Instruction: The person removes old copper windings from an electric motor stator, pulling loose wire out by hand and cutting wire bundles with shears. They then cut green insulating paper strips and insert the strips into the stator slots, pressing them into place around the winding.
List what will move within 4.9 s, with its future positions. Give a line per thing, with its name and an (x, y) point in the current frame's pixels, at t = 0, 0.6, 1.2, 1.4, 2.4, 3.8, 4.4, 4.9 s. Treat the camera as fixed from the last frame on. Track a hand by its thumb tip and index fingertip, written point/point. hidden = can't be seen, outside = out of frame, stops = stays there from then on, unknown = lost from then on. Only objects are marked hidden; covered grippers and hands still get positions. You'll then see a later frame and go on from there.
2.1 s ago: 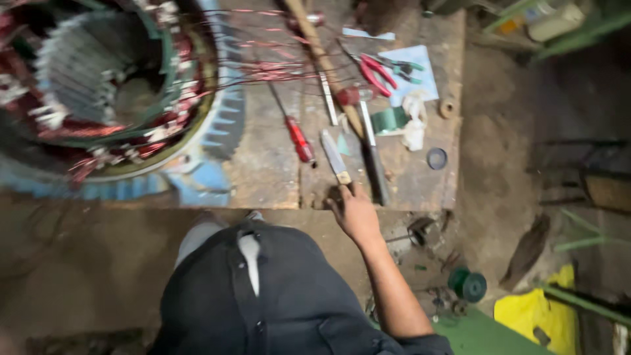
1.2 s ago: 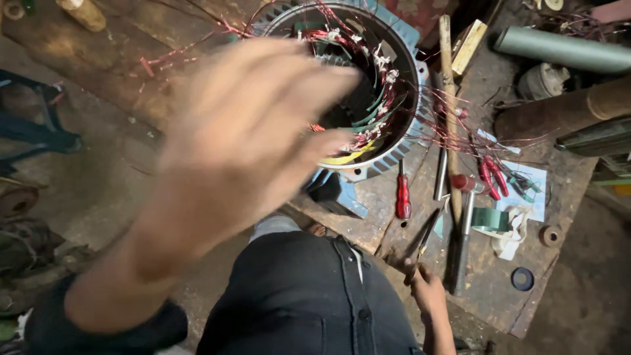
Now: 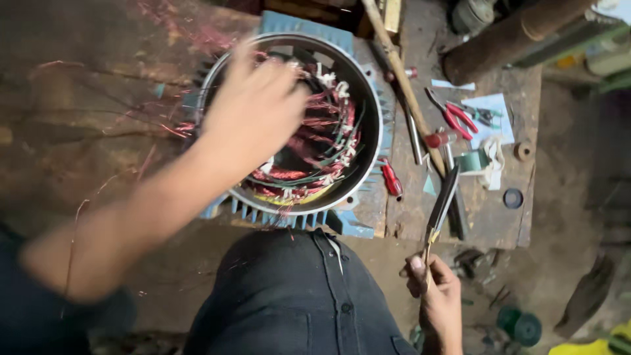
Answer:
large shears with brass handles: (434, 233) (411, 247) (460, 223) (461, 214) (342, 245) (327, 245) (292, 301) (309, 242)
left hand: (301, 109)/(305, 87) (468, 78)/(502, 37) (426, 61)/(423, 6) (407, 65)/(392, 20) (286, 171)/(304, 130) (275, 174)/(298, 142) (268, 189)/(294, 171) (269, 182)/(294, 166)
right hand: (415, 260)/(408, 266) (395, 287)/(386, 295) (461, 259)/(436, 265) (463, 249)/(439, 256) (342, 287)/(315, 303) (296, 275)/(289, 293) (249, 333)/(267, 345) (284, 242)/(263, 263)

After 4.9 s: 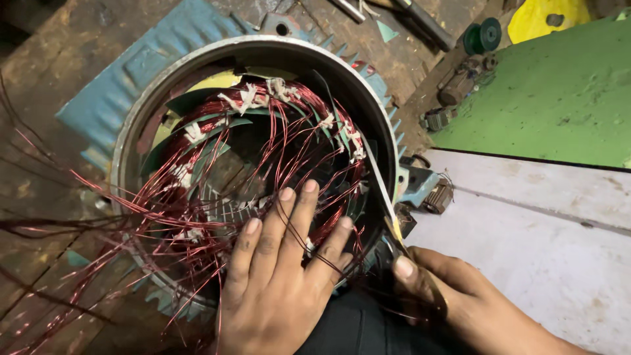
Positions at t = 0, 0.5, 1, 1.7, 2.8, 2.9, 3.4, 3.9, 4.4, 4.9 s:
large shears with brass handles: (393, 223) (439, 232) (488, 145) (382, 102) (419, 182) stops
left hand: (342, 250)/(343, 210) (315, 272)/(325, 251) (321, 347)/(312, 335) (327, 297)/(319, 288) (327, 268)/(326, 257) (327, 265)/(325, 260) (324, 259)/(317, 248) (326, 258)/(315, 253) (330, 250)/(319, 249) (328, 258)/(321, 255)
right hand: (398, 262)/(388, 282) (497, 268)/(447, 295) (521, 183)/(490, 199) (381, 111)/(379, 98) (392, 178)/(370, 180) (390, 179)/(370, 182) (387, 177)/(371, 183) (394, 184)/(372, 188) stops

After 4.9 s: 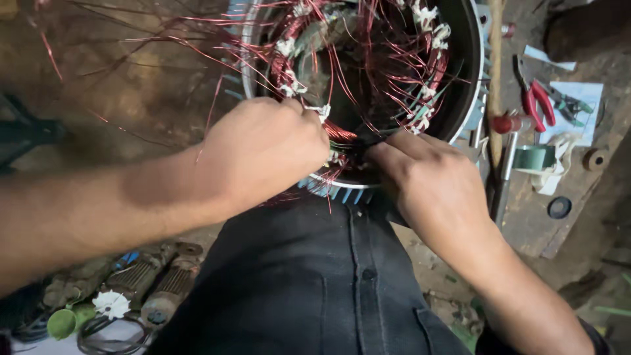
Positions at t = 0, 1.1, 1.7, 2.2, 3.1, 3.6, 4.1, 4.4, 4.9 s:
large shears with brass handles: (398, 201) (398, 201) (398, 201) hidden hidden (421, 178) (420, 180) (399, 212) (299, 288)
left hand: (293, 148)/(291, 142) (250, 104)/(267, 89) (302, 167)/(336, 156) (316, 166)/(357, 161) (314, 170)/(327, 167) (329, 177)/(376, 168) (360, 138)/(388, 111) (346, 144)/(387, 123) (326, 156)/(370, 151)
right hand: (387, 172)/(376, 155) (416, 173)/(419, 160) (403, 223)/(417, 210) (400, 187)/(399, 162) (388, 172)/(393, 172) (393, 189)/(421, 168) (405, 175)/(424, 178) (388, 221)/(379, 219) (269, 324)/(273, 324)

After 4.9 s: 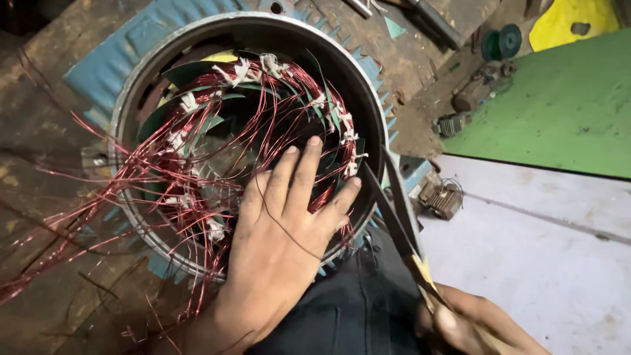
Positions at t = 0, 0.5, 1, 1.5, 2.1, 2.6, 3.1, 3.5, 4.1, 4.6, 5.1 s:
large shears with brass handles: (418, 264) (380, 223) (380, 224) (383, 217) (415, 202) (424, 177) (421, 182) (405, 153) (390, 150) (394, 134) (409, 122)
left hand: (340, 219)/(355, 175) (317, 215)/(348, 176) (318, 218)/(348, 178) (322, 217)/(347, 177) (337, 207)/(327, 150) (340, 177)/(337, 120) (255, 133)/(220, 66) (266, 141)/(244, 89) (272, 163)/(253, 121) (270, 165)/(253, 124) (268, 164)/(251, 126)
right hand: (439, 312)/(434, 299) (379, 256)/(385, 292) (381, 262)/(400, 295) (395, 261)/(411, 289) (429, 258)/(431, 263) (452, 226)/(439, 236) (460, 229)/(454, 234) (432, 210)/(452, 198) (392, 212)/(415, 185) (392, 192)/(425, 177) (421, 174)/(470, 161)

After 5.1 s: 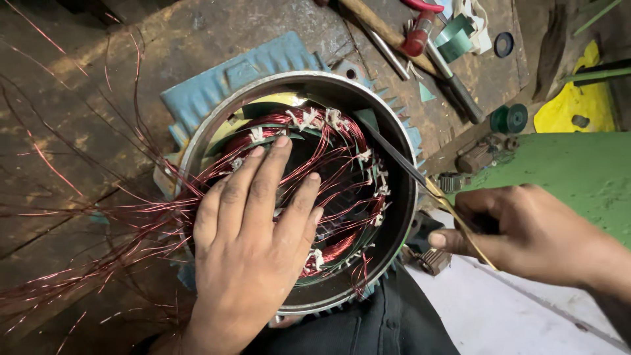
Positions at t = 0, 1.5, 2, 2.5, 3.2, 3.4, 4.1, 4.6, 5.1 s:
large shears with brass handles: (430, 187) (501, 207) (468, 168) (453, 121) (455, 111) (451, 115) (441, 122) (417, 124) (424, 122)
left hand: (314, 208)/(309, 174) (313, 206)/(309, 168) (382, 183)/(372, 139) (392, 150)/(388, 139) (394, 114)/(376, 110) (338, 113)/(328, 85) (328, 127)/(329, 107) (313, 167)/(310, 129) (312, 172)/(301, 144)
right hand: (438, 241)/(483, 239) (508, 269)/(541, 256) (472, 213)/(487, 209) (466, 158)/(470, 161) (473, 149)/(481, 147) (472, 149)/(485, 144) (473, 166)/(502, 153) (467, 174)/(477, 156) (454, 171)/(503, 152)

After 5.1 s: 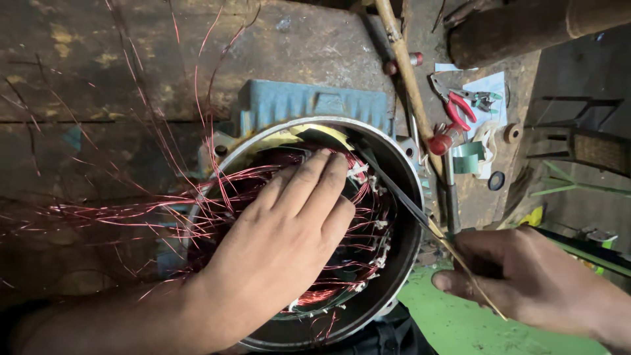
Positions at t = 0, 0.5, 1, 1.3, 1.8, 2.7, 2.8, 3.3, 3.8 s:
large shears with brass handles: (430, 225) (433, 209) (456, 227) (416, 199) (471, 212) (416, 156) (413, 159) (527, 144) outside
left hand: (327, 225)/(330, 194) (326, 222)/(335, 187) (316, 213)/(307, 168) (314, 210)/(307, 166) (299, 227)/(304, 180) (311, 218)/(297, 175) (308, 220)/(296, 176) (316, 210)/(287, 164) outside
right hand: (438, 282)/(483, 285) (457, 265)/(491, 267) (483, 280)/(511, 275) (436, 245)/(462, 251) (485, 269)/(512, 252) (450, 210)/(489, 203) (442, 206)/(487, 192) (503, 193)/(517, 176) (402, 27)/(383, 25)

